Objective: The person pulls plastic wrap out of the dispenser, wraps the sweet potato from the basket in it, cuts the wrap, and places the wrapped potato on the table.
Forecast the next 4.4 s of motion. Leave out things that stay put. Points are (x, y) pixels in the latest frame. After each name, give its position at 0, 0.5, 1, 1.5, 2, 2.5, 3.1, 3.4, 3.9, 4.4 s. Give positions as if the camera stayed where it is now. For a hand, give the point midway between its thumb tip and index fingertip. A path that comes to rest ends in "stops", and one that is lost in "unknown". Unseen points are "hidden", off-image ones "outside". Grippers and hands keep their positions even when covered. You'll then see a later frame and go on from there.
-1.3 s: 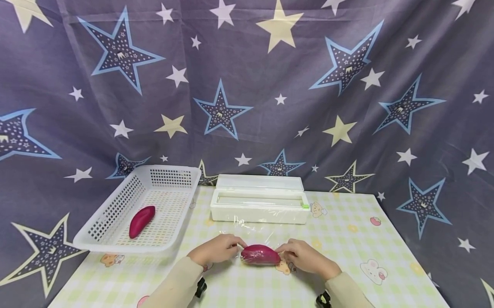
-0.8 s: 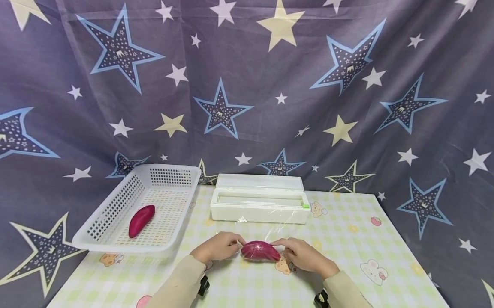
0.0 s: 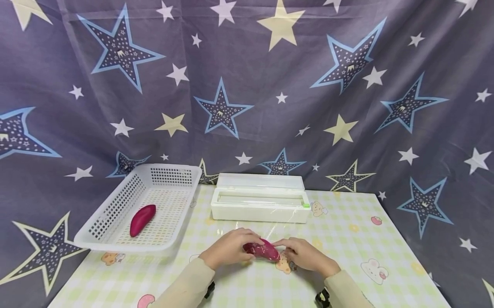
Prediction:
purple sweet potato: (262, 250) (262, 247) (262, 245) (262, 243) (262, 237) (263, 232) (264, 230) (265, 228) (264, 226) (262, 224)
clear plastic wrap sheet: (262, 234) (262, 232) (262, 230) (262, 228) (262, 227) (263, 226) (264, 223) stops
left hand: (253, 249) (253, 245) (252, 243) (253, 241) (248, 236) (253, 231) (254, 229) (254, 227) (255, 222) (252, 222)
right hand: (271, 246) (277, 243) (274, 236) (259, 242) (259, 234) (260, 231) (262, 227) stops

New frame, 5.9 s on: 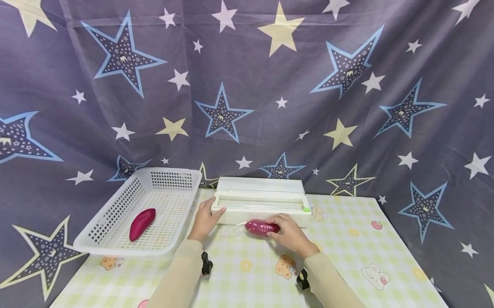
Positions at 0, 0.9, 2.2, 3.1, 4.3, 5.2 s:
green slide cutter: (306, 210) hidden (304, 210) (298, 208) (290, 209) (289, 209)
right hand: (260, 227) (286, 207) (294, 210) (291, 210) (286, 206) (281, 210)

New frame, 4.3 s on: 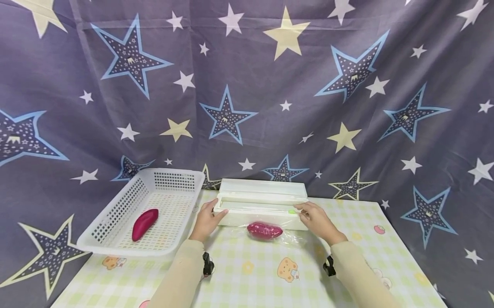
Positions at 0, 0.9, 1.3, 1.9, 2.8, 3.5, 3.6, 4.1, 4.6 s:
green slide cutter: (293, 211) (292, 211) (291, 211) (284, 211) (280, 211) (278, 210) (277, 210) (276, 210) (271, 209)
right hand: (289, 208) (284, 213) (283, 213) (279, 211) (273, 207) (271, 209) (270, 208) (268, 211) (266, 210)

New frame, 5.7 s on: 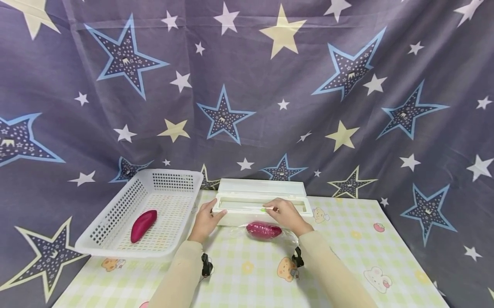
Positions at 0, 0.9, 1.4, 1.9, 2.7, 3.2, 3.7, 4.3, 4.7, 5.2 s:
green slide cutter: (263, 209) (262, 209) (258, 209) (251, 209) (249, 209) (244, 209) (240, 209) (232, 209) (228, 208) (226, 208)
right hand: (258, 207) (256, 208) (251, 207) (244, 207) (245, 208) (239, 208) (234, 207) (227, 207) (221, 207) (222, 206)

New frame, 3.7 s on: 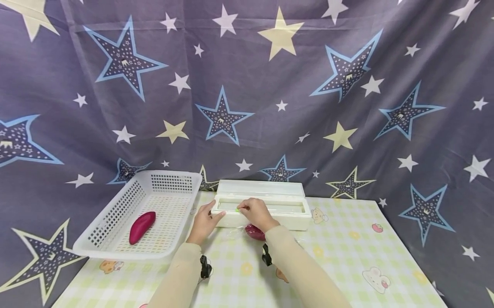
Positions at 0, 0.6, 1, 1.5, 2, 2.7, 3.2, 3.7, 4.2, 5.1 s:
clear plastic wrap sheet: (253, 232) (253, 232) (253, 232) (253, 232) (253, 232) (253, 232) (253, 232) (253, 232) (253, 232) (263, 230)
green slide cutter: (239, 210) (231, 210) (227, 209) (225, 209) (222, 209) (215, 209) stops
left hand: (214, 204) (214, 204) (214, 205) (213, 205) (214, 205) (211, 206) (211, 206) (214, 207) (223, 209) (248, 227)
right hand: (233, 208) (225, 208) (220, 208) (220, 207) (218, 207) (211, 207) (213, 206) (223, 207) (240, 213) (261, 225)

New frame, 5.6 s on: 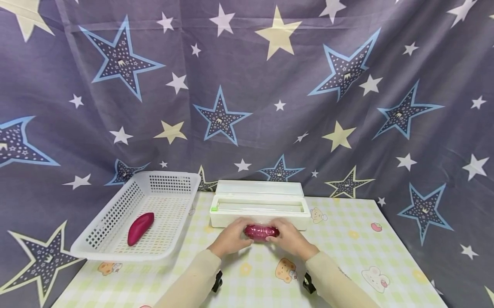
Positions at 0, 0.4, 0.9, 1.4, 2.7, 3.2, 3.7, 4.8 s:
purple sweet potato: (262, 232) (263, 238) (261, 248) (263, 259) (262, 256) (261, 254) (261, 251) (260, 247)
clear plastic wrap sheet: (262, 231) (262, 234) (262, 240) (263, 248) (262, 252) (261, 251) (263, 250) (262, 245)
left hand: (248, 230) (248, 237) (249, 245) (250, 251) (245, 247) (246, 246) (251, 245) (253, 242)
right hand: (260, 231) (261, 236) (261, 245) (263, 251) (261, 248) (262, 250) (262, 250) (268, 238)

